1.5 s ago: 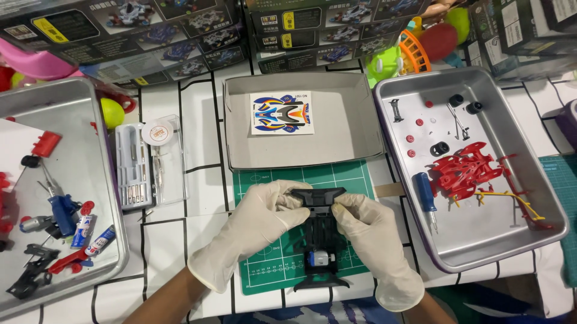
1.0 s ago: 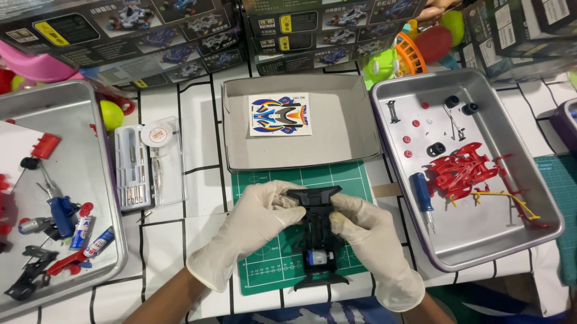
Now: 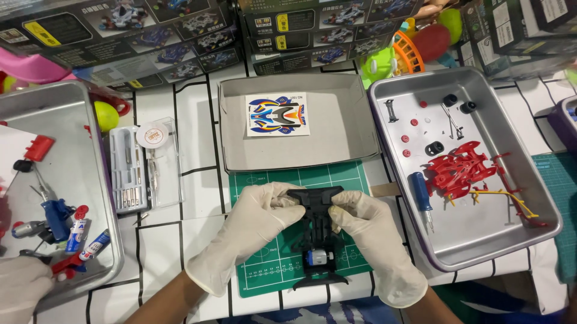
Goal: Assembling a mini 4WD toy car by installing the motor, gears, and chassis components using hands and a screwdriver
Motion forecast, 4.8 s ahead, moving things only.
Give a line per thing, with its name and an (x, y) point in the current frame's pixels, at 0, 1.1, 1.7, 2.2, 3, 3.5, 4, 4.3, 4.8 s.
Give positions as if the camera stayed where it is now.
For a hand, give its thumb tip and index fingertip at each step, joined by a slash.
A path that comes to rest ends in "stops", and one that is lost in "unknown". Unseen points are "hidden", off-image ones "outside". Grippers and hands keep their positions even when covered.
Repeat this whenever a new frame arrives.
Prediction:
left hand: (303, 211)/(307, 194) (302, 211)/(311, 197) (302, 212)/(310, 197) (303, 211)/(306, 191) (303, 212)/(312, 199) (304, 210)/(312, 197) (302, 210)/(303, 196) (303, 209)/(303, 194) (305, 211)/(285, 223)

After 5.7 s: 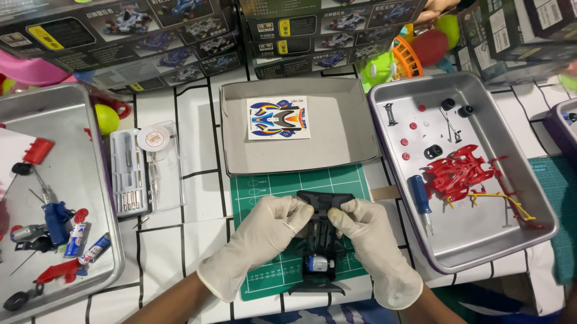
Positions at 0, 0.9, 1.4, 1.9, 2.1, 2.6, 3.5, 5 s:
black toy car chassis with motor: (321, 240) (328, 246) (321, 244) (311, 244) (305, 242) (310, 236) (307, 226) (309, 230)
small black plastic brace: (390, 114) (390, 114) (390, 114) (390, 114) (390, 114) (390, 114) (415, 121) (312, 216)
left hand: (314, 210)/(290, 227) (314, 212)/(311, 224) (307, 211)/(305, 222) (298, 207)/(290, 221) (289, 207)/(277, 226) (300, 205)/(299, 210) (288, 205)/(295, 197) (304, 219)/(299, 195)
right hand: (329, 213)/(341, 224) (334, 204)/(343, 224) (319, 225)/(316, 212) (323, 223)/(321, 212) (360, 239)/(355, 213) (474, 218)/(469, 194) (426, 146)/(424, 130) (327, 223)/(317, 225)

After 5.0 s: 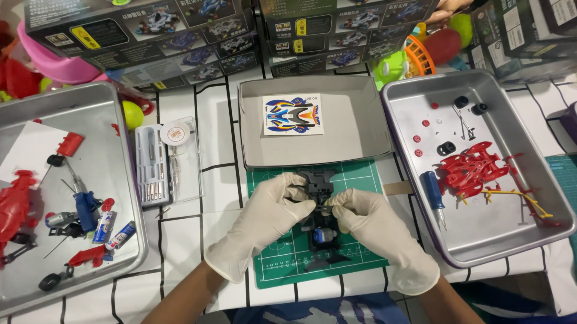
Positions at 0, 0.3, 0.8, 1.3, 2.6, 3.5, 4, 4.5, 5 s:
small black plastic brace: (324, 208) (322, 207) (314, 199) (316, 201) (310, 208) (323, 213) (323, 219) hidden hidden
left hand: (317, 206)/(312, 185) (313, 203)/(318, 181) (309, 196)/(313, 175) (309, 192)/(308, 175) (313, 190)/(302, 189) (314, 212)/(316, 182) (314, 219)/(317, 196) (312, 215)/(308, 172) (298, 213)/(291, 180)
right hand: (338, 213)/(329, 215) (335, 212)/(326, 203) (324, 207)/(320, 197) (335, 212)/(328, 202) (321, 213)/(312, 206) (334, 216)/(337, 184) (324, 210)/(331, 190) (355, 212)/(363, 182) (441, 206)/(446, 206)

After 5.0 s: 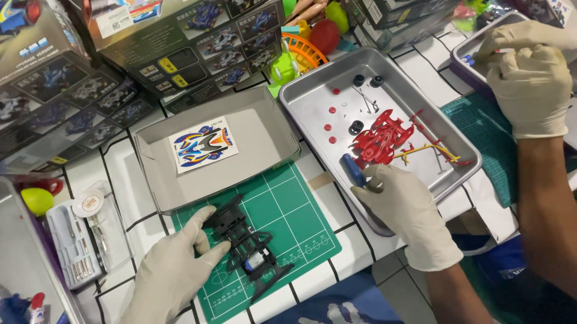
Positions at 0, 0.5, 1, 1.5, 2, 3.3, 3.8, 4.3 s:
black toy car chassis with motor: (246, 246) (240, 264) (256, 243) (255, 242) (253, 242) (242, 248) stops
red toy car body shell: (382, 140) (374, 140) (387, 136) (400, 121) (395, 138) (395, 167) stops
right hand: (356, 187)/(364, 184) (383, 170)/(374, 135) (386, 163)/(364, 136) (392, 147)/(402, 87) (397, 170)/(412, 109) (362, 95)/(367, 89) (392, 110)/(384, 110) (398, 120)/(392, 120)

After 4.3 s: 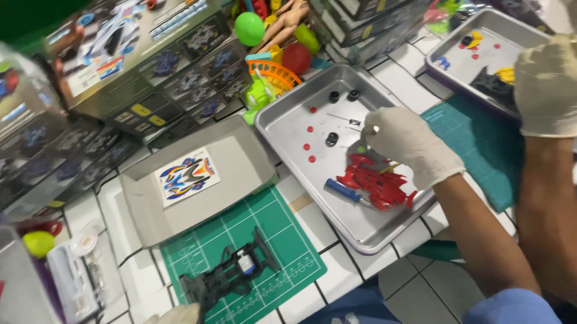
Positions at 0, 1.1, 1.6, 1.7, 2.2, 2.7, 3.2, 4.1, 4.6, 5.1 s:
black toy wheel: hidden (217, 278) (171, 252) (174, 254) (179, 255) (184, 263) (183, 264) (183, 273) stops
thin metal axle: hidden hidden (217, 265) (211, 267) (217, 286) (216, 266) (217, 265) (222, 270) (212, 283) (213, 284)
left hand: (205, 313)/(202, 315) (223, 285)/(208, 266) (166, 264)/(181, 235) (169, 265)/(185, 236) (179, 264)/(191, 241) (187, 266)/(193, 249) (182, 273)/(197, 250) (174, 287)/(199, 254) (173, 285)/(204, 255) (176, 286)/(204, 256)
right hand: (374, 133)/(370, 133) (235, 271)/(237, 269) (228, 273)/(225, 259) (224, 281)/(218, 260) (240, 284)/(232, 280) (231, 281)/(220, 276) (232, 279)/(222, 277) (240, 284)/(228, 266) (229, 296)/(215, 275) (227, 298)/(216, 277)

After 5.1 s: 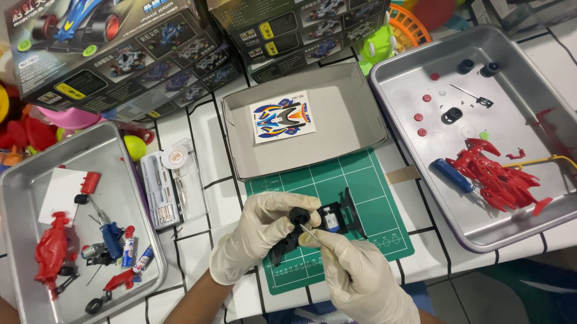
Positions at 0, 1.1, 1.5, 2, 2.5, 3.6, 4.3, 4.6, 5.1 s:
black toy wheel: (299, 216) (300, 217) (301, 218) (302, 219) (308, 219) (320, 224) (322, 224) (367, 250) (390, 264)
thin metal axle: (312, 233) (312, 232) (313, 232) (316, 233) (320, 227) (330, 224) (348, 237) (355, 242) (365, 250)
left hand: (293, 226)/(315, 204) (295, 227)/(316, 204) (294, 229)/(316, 205) (295, 229)/(316, 207) (306, 226)/(316, 208) (314, 227)/(315, 211) (325, 234)/(319, 193) (361, 256)/(370, 224) (311, 261)/(291, 206)
right hand: (325, 251)/(319, 227) (328, 251)/(319, 228) (331, 251)/(318, 232) (331, 252)/(323, 231) (341, 248)/(328, 225) (339, 235)/(327, 221) (370, 254)/(365, 204) (365, 262)/(365, 231) (385, 275)/(385, 258)

